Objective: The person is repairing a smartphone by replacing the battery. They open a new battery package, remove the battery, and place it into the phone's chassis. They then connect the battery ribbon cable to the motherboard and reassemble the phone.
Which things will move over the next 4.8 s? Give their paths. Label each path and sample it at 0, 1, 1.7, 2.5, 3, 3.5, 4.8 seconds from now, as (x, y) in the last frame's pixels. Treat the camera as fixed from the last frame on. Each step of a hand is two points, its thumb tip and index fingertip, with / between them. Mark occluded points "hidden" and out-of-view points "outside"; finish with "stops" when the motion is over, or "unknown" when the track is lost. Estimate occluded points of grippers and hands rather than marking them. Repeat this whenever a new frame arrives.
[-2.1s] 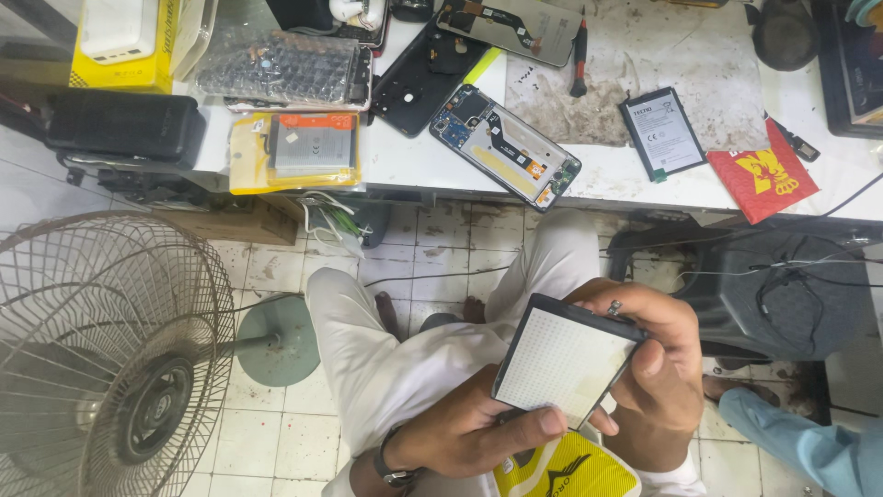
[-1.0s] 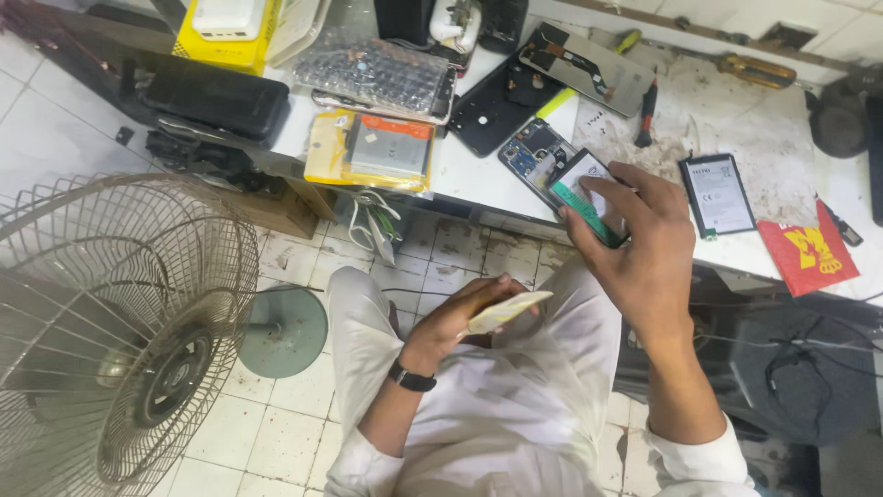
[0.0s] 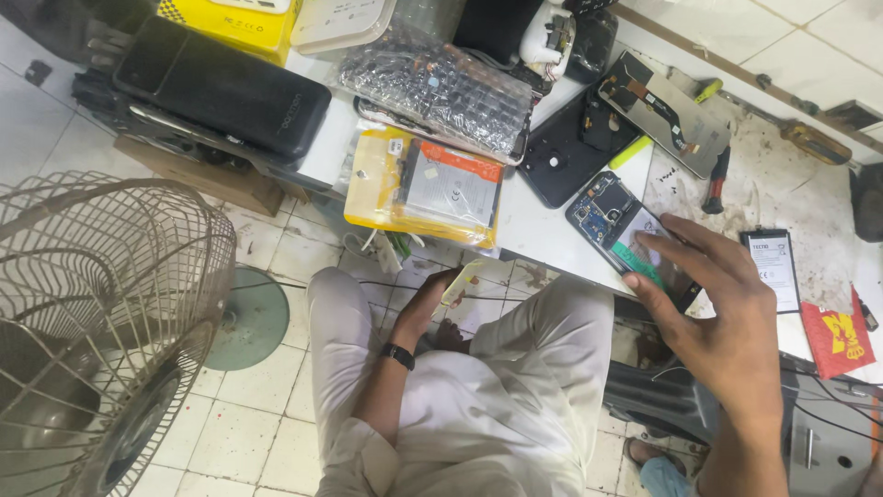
phone battery with green pull tab: (651, 250) (651, 265) (660, 266) (655, 266) (656, 264) (656, 274) hidden
right hand: (632, 283)/(650, 238) (622, 279)/(625, 236) (624, 258)/(626, 242) (625, 252)/(625, 243) (627, 265)/(621, 239) (625, 259)/(622, 240) (617, 271)/(608, 238)

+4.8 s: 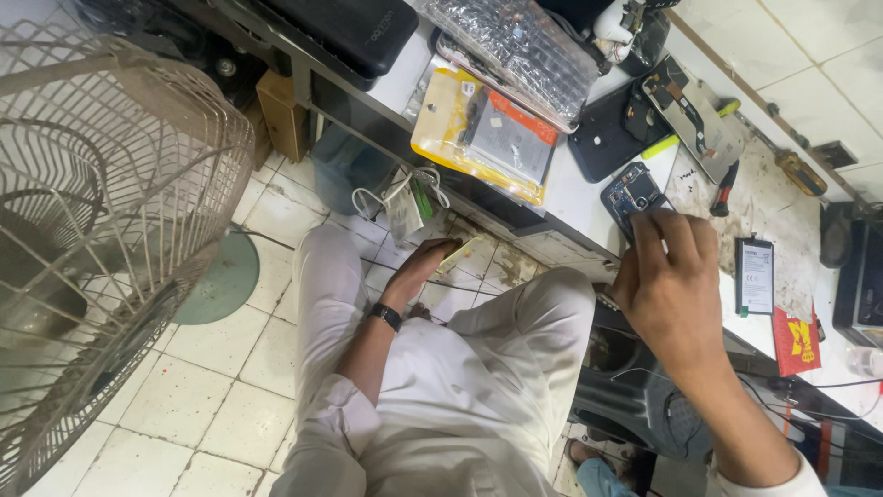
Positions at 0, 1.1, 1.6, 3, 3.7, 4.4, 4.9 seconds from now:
yellow battery package: (462, 253) (467, 260) (581, 260) (477, 261) (488, 237) (573, 238) (603, 222)
opened smartphone chassis: (648, 221) (675, 225) (726, 235) (749, 226) (737, 226) stops
left hand: (454, 243)/(467, 247) (472, 256)/(476, 267) (610, 271)/(600, 221) (487, 281)/(498, 223) (508, 257)/(485, 178) (592, 245)/(589, 203) (616, 217)/(576, 165)
right hand: (636, 248)/(635, 214) (658, 265)/(723, 187) (757, 260)/(748, 230) (773, 250)/(798, 211) (767, 248)/(785, 214) (779, 253)/(793, 223) (772, 251)/(783, 222)

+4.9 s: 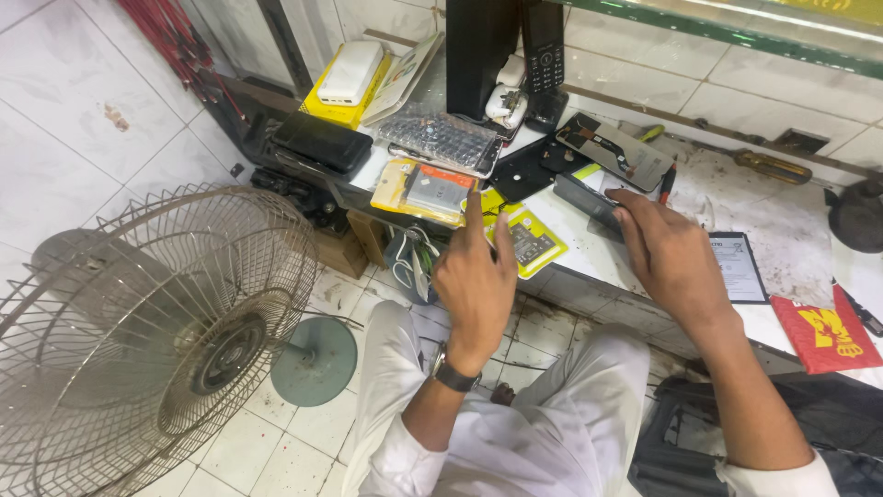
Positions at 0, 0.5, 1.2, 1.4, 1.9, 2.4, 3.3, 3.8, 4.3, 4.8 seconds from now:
yellow battery package: (521, 235) (529, 214) stops
opened smartphone chassis: (596, 207) (594, 208) (626, 222) (629, 222) (628, 221) stops
left hand: (506, 222)/(475, 200) (531, 227)/(520, 213) (591, 201)/(596, 183) (593, 206)/(586, 184) (600, 201)/(587, 185) (600, 195)/(587, 181) stops
right hand: (617, 214)/(614, 193) (615, 216)/(611, 195) (641, 204)/(629, 203) (641, 206)/(629, 204) (638, 210)/(629, 202) (630, 203)/(622, 201) (630, 202)/(628, 203) stops

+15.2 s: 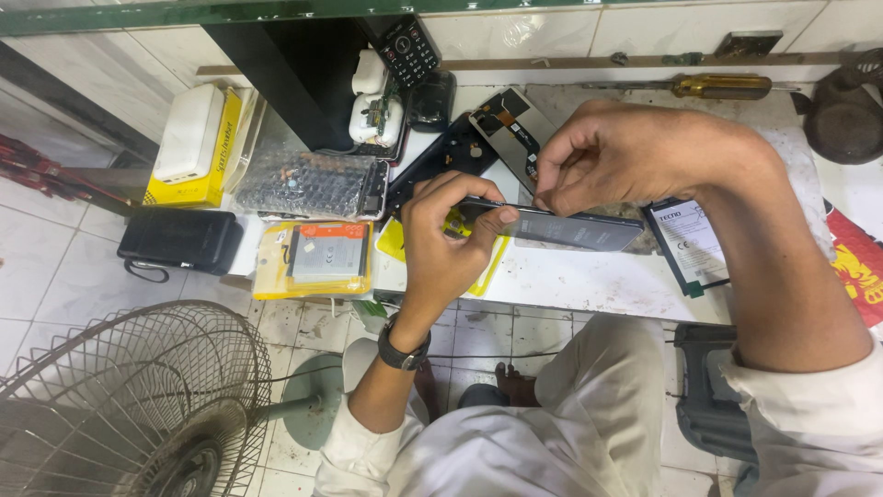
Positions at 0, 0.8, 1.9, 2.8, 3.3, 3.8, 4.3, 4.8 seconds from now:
phone battery with green pull tab: hidden hidden hidden hidden hidden hidden (467, 429) (469, 494)
opened smartphone chassis: (553, 226) (554, 226) (553, 227) (551, 228) (536, 223) (458, 271) (458, 415) (464, 462)
left hand: (514, 207)/(492, 203) (515, 206)/(494, 202) (515, 209)/(493, 204) (512, 209)/(491, 203) (509, 207)/(488, 202) (370, 283)/(357, 191) (390, 359)/(468, 277) (401, 393)/(496, 331)
right hand: (555, 215)/(555, 212) (554, 214)/(561, 212) (552, 216)/(559, 213) (553, 219)/(559, 221) (554, 253)/(533, 208) (507, 286)/(489, 252) (454, 486)/(458, 420) (457, 468)/(458, 416)

